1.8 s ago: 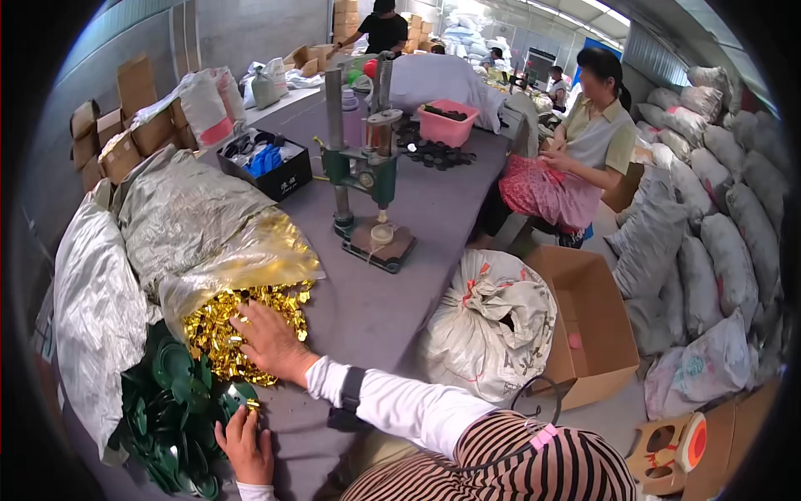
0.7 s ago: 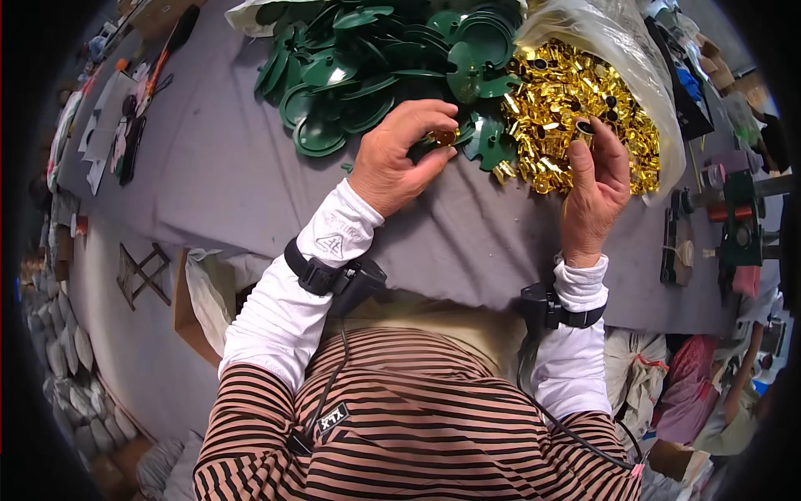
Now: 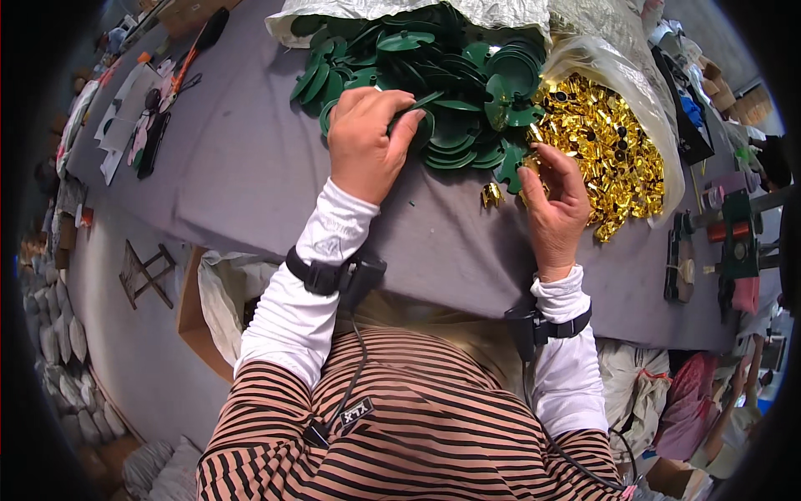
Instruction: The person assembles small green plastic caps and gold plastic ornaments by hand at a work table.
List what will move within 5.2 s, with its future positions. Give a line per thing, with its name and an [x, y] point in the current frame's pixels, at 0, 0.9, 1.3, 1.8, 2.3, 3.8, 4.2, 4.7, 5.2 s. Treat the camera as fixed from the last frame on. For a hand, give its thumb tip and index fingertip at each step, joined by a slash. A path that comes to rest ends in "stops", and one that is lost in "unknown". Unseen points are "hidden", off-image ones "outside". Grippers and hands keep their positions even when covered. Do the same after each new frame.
green plastic cap: [418, 104] [429, 157] [228, 89] stops
gold plastic ornament: [532, 160] [441, 166] [226, 77] stops
green plastic cap: hidden hidden hidden [489, 157] [498, 177] hidden hidden hidden hidden
gold plastic ornament: [492, 194] [492, 194] [500, 189] [505, 172] [504, 193] hidden hidden hidden hidden
green plastic cap: hidden hidden hidden hidden hidden [478, 142] [504, 157] [510, 164] [497, 168]
left hand: [417, 114]/[407, 104] [435, 150]/[430, 136] [418, 160]/[395, 147] [484, 182]/[475, 179] [484, 201]/[479, 186] [477, 163]/[476, 146] [498, 179]/[500, 156] [490, 189]/[502, 166] [489, 190]/[495, 166]
right hand: [525, 169]/[540, 148] [490, 206]/[516, 181] [501, 197]/[499, 181] [506, 187]/[514, 167] [512, 191]/[507, 173] [506, 186]/[521, 161] [515, 188]/[527, 166] [513, 188]/[526, 165] [515, 186]/[511, 168]

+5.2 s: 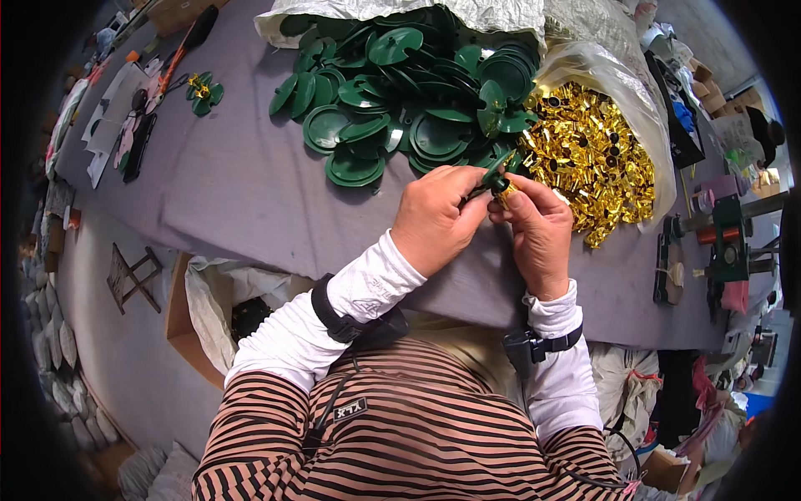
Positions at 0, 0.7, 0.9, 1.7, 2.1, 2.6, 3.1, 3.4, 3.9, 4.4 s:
green plastic cap: [492, 175] [463, 163] [463, 163] [463, 163] hidden hidden hidden hidden hidden hidden
gold plastic ornament: [504, 192] [481, 155] [481, 155] [481, 155] [481, 155] hidden hidden hidden hidden hidden
green plastic cap: hidden [490, 100] [492, 102] [512, 156] [524, 178] [233, 18] [253, 57] stops
gold plastic ornament: hidden hidden hidden [538, 170] [533, 200] [244, 21] [203, 38] stops
green plastic cap: hidden hidden hidden hidden hidden hidden [403, 118] [520, 176] [524, 190] [529, 191]
gold plastic ornament: hidden hidden hidden hidden hidden hidden [543, 189] [536, 196] [535, 202] [504, 183]
left hand: [485, 199]/[492, 175] [481, 113]/[453, 102] [488, 125]/[465, 117] [500, 184]/[498, 171] [494, 202]/[495, 198] [238, 38]/[225, 35] [394, 136]/[392, 126] [512, 192]/[509, 185] [510, 210]/[512, 192] [509, 214]/[523, 196]
right hand: [511, 196]/[506, 177] [569, 183]/[574, 178] [522, 182]/[538, 159] [521, 181]/[529, 174] [538, 188]/[535, 199] [523, 226]/[528, 205] [546, 204]/[554, 192] [528, 210]/[540, 189] [536, 214]/[546, 193] [531, 208]/[537, 192]

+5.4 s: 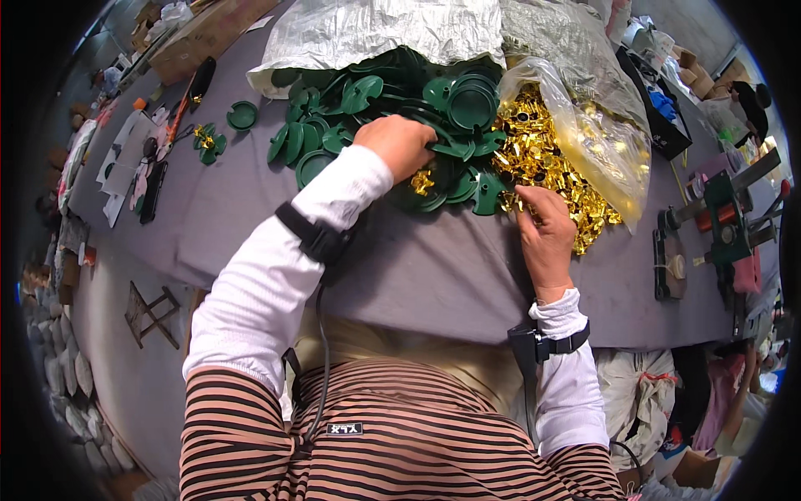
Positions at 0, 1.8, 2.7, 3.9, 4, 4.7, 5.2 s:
green plastic cap: hidden hidden [472, 195] [197, 184] stops
gold plastic ornament: hidden [504, 197] [486, 208] [205, 189] stops
left hand: [424, 155]/[427, 140] [329, 189]/[318, 171] [470, 217]/[465, 211] [409, 216]/[412, 188] [432, 233]/[435, 198] [460, 176]/[461, 179] [457, 188]/[455, 182]
right hand: [524, 207]/[522, 189] [506, 208]/[512, 183] [483, 224]/[494, 205] [509, 189]/[510, 160] [508, 185]/[513, 156] [513, 198]/[511, 185] [492, 204]/[495, 170]

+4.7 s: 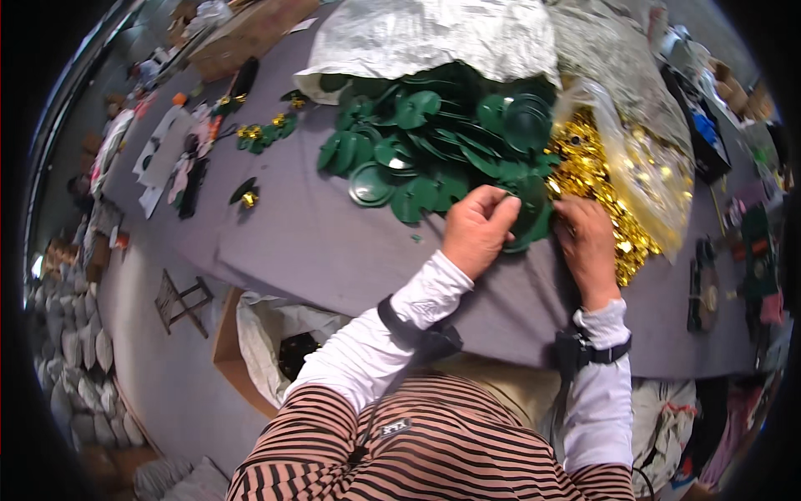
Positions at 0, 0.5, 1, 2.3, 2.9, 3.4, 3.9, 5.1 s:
green plastic cap: [526, 200] [519, 194] [538, 214] [242, 166] stops
gold plastic ornament: hidden [538, 201] [540, 227] hidden hidden hidden hidden hidden
green plastic cap: hidden hidden [341, 151] [324, 148] [517, 209] [458, 215] [251, 112] hidden
gold plastic ornament: hidden hidden hidden [546, 215] [528, 226] [474, 224] hidden hidden
green plastic cap: hidden hidden hidden hidden [363, 190] [363, 190] [366, 191] [534, 207]
gold plastic ornament: hidden hidden hidden hidden hidden hidden [557, 203] [544, 216]
left hand: [512, 199]/[512, 201] [509, 211]/[506, 203] [520, 234]/[523, 219] [344, 149]/[320, 136] [510, 235]/[509, 206] [450, 223]/[449, 194] [369, 188]/[354, 160] [527, 216]/[533, 200]
right hand: [561, 221]/[560, 208] [542, 229]/[547, 196] [544, 237]/[552, 214] [549, 225]/[552, 199] [532, 239]/[540, 216] [530, 228]/[532, 213] [556, 211]/[562, 194] [549, 220]/[547, 206]

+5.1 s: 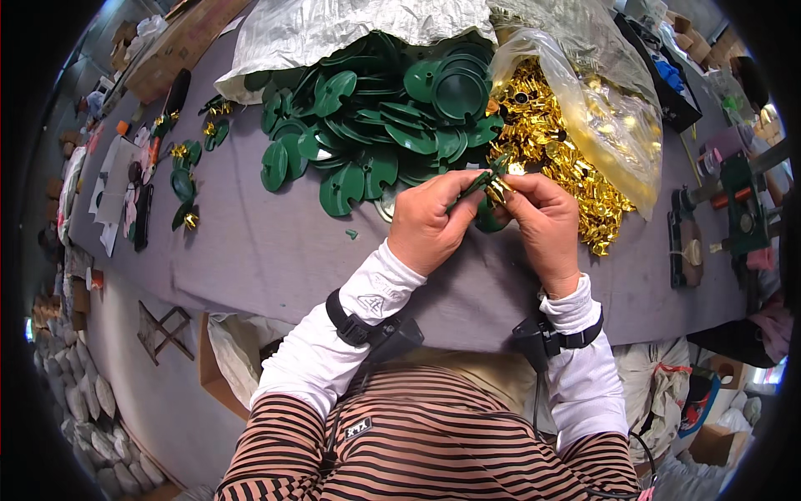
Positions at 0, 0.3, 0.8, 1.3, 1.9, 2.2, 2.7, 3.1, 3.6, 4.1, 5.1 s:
green plastic cap: [482, 182] [419, 172] hidden hidden hidden hidden hidden hidden hidden hidden hidden
gold plastic ornament: [496, 189] [442, 175] hidden hidden hidden hidden hidden hidden hidden hidden hidden
green plastic cap: hidden hidden hidden [469, 156] [484, 165] [492, 169] [481, 157] [441, 155] [458, 188] hidden hidden
gold plastic ornament: hidden hidden [529, 192] [519, 183] [504, 181] [508, 186] [493, 172] [458, 166] [473, 182] hidden hidden
left hand: [475, 192]/[480, 173] [404, 174]/[397, 151] [393, 208]/[387, 177] [465, 165]/[466, 162] [479, 180]/[476, 175] [484, 191]/[480, 179] [477, 187]/[473, 175] [442, 171]/[441, 165] [464, 201]/[459, 184] [222, 132]/[199, 121] [466, 197]/[455, 178]
right hand: [502, 193]/[499, 178] [528, 181]/[525, 173] [529, 200]/[531, 184] [525, 186]/[527, 177] [514, 195]/[513, 184] [521, 190]/[517, 180] [522, 180]/[517, 167] [521, 196]/[522, 150] [486, 194]/[489, 173] [521, 175]/[528, 147] [490, 200]/[500, 175]

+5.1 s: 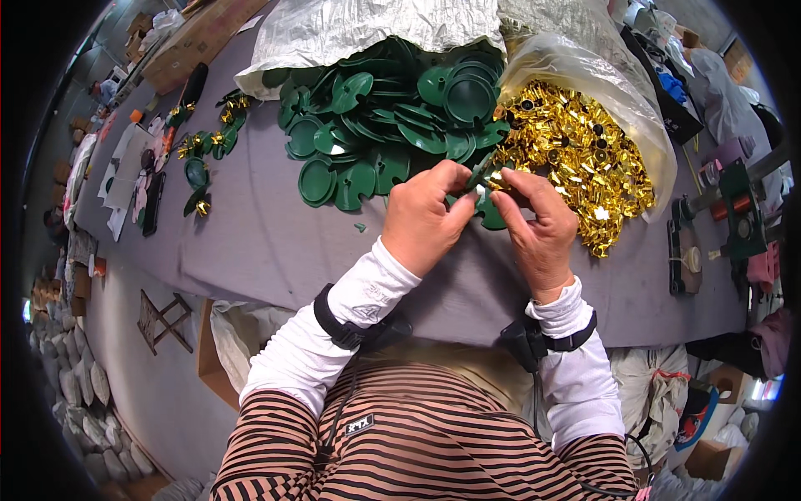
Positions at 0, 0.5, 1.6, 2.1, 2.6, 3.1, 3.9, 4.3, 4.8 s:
green plastic cap: [479, 172] [476, 173] [207, 114] hidden hidden hidden hidden hidden hidden
gold plastic ornament: [496, 179] [492, 185] [224, 108] hidden hidden hidden hidden hidden hidden
green plastic cap: [315, 182] [315, 182] [315, 182] [304, 168] [494, 155] [478, 173] hidden hidden hidden
gold plastic ornament: hidden hidden hidden [568, 156] [508, 173] [493, 180] hidden hidden hidden
green plastic cap: hidden hidden hidden hidden [302, 137] [302, 137] [316, 133] [443, 122] [505, 154]
left hand: [474, 194]/[464, 175] [471, 199]/[460, 182] [223, 125]/[211, 114] [328, 176]/[320, 157] [486, 167]/[488, 154] [469, 193]/[475, 162] [314, 139]/[311, 128] [403, 119]/[409, 113] [485, 151]/[489, 147]
right hand: [497, 198]/[507, 174] [493, 201]/[502, 177] [556, 162]/[563, 146] [564, 167]/[575, 148] [507, 189]/[517, 164] [492, 186]/[489, 170] [555, 189]/[565, 180] [560, 201]/[570, 187] [548, 190]/[558, 175]

